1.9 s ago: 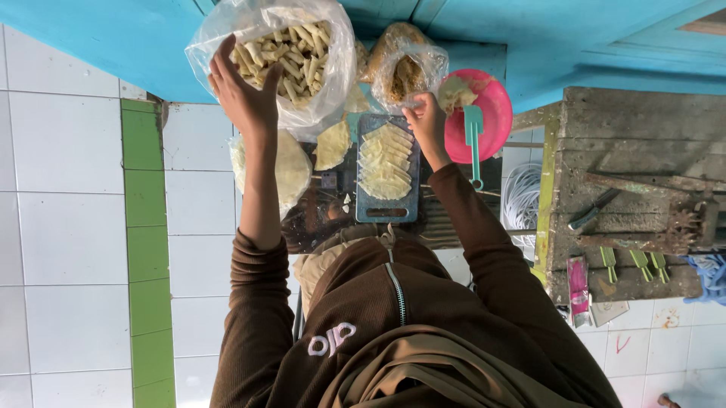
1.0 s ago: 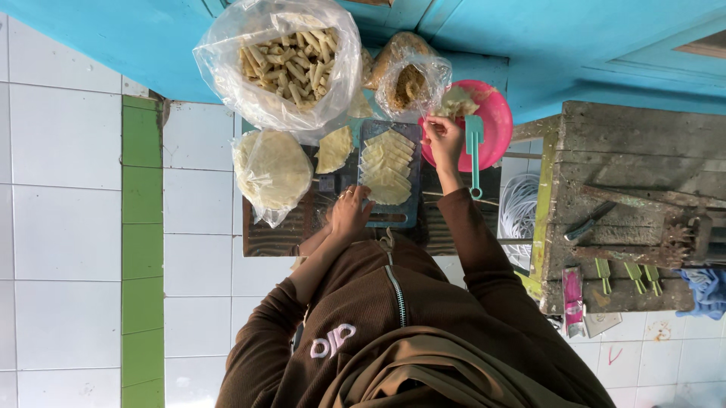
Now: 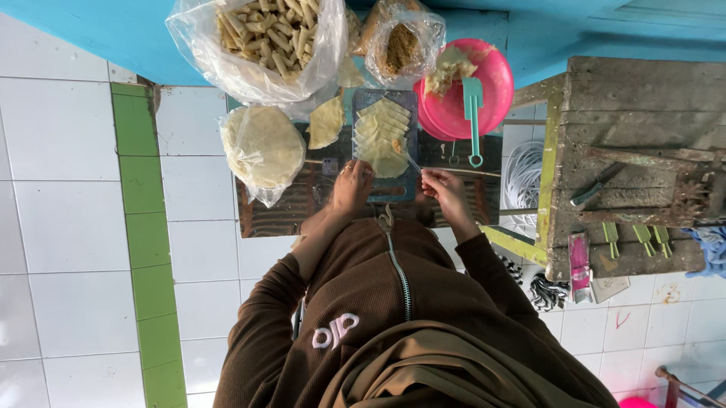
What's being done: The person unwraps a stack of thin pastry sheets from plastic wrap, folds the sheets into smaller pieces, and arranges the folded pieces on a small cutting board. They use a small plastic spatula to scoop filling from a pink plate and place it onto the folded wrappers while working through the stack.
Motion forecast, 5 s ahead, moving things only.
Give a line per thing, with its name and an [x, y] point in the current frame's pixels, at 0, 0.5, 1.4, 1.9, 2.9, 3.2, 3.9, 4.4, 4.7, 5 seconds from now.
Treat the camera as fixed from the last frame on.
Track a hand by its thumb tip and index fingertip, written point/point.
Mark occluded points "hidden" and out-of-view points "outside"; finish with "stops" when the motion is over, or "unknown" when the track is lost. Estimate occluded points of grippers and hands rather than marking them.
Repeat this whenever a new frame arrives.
small clear plastic spoon: [408, 159] [404, 174] [404, 168] [402, 174] [406, 77] stops
left hand: [373, 175]/[368, 169] [386, 176]/[366, 156] [388, 177]/[369, 155] [380, 180]/[368, 156] [372, 179]/[367, 155] [370, 178]/[369, 154] [372, 176]/[369, 155] [372, 173]/[376, 157] stops
right hand: [426, 176]/[423, 172] [421, 181]/[420, 176] [426, 178]/[424, 173] [426, 181]/[423, 177] [402, 161]/[411, 159] [401, 167]/[408, 164] [397, 167]/[405, 152] [388, 177]/[393, 153] [393, 172]/[398, 150] [388, 176]/[386, 152]

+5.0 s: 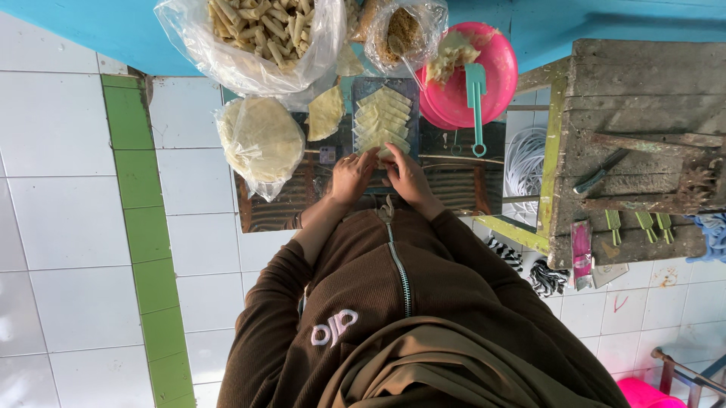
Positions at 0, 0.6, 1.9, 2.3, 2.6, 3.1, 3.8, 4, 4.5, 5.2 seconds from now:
thin pastry wrapper: [383, 153] [381, 153] [385, 156] [386, 153] [387, 154] [387, 152] [381, 146] [385, 148] [401, 150] outside
left hand: [373, 166]/[377, 147] [375, 158]/[375, 153] [382, 153]/[375, 151] [380, 156]/[379, 152] [383, 147]/[376, 142] [378, 148]/[378, 144] [376, 149]/[366, 133] [373, 150]/[367, 134] [399, 159]/[403, 152] [278, 55]/[240, 45]
right hand: [389, 167]/[388, 143] [388, 164]/[387, 147] [389, 152]/[394, 149] [391, 155]/[393, 150] [392, 150]/[398, 146] [397, 147]/[397, 142] [395, 149]/[390, 140] [406, 149]/[401, 142] [410, 161]/[408, 154] [419, 66]/[422, 64]

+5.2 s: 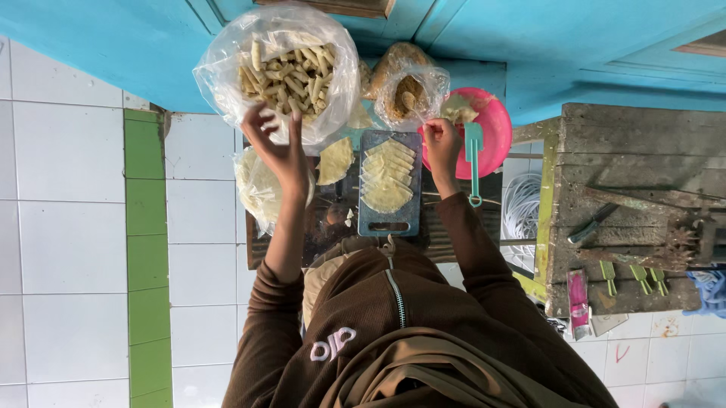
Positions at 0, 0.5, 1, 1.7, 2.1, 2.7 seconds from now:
small clear plastic spoon: [417, 112] [418, 112] [404, 195] [403, 207] [396, 202] [397, 204]
left hand: [299, 115]/[267, 106] [374, 204]/[365, 189] [370, 200]/[364, 194] [373, 203]/[366, 200] stops
right hand: [423, 123]/[426, 123] [430, 124]/[430, 122] [420, 206]/[418, 200] [424, 218]/[421, 212] [414, 212]/[411, 206] [414, 211]/[411, 207]

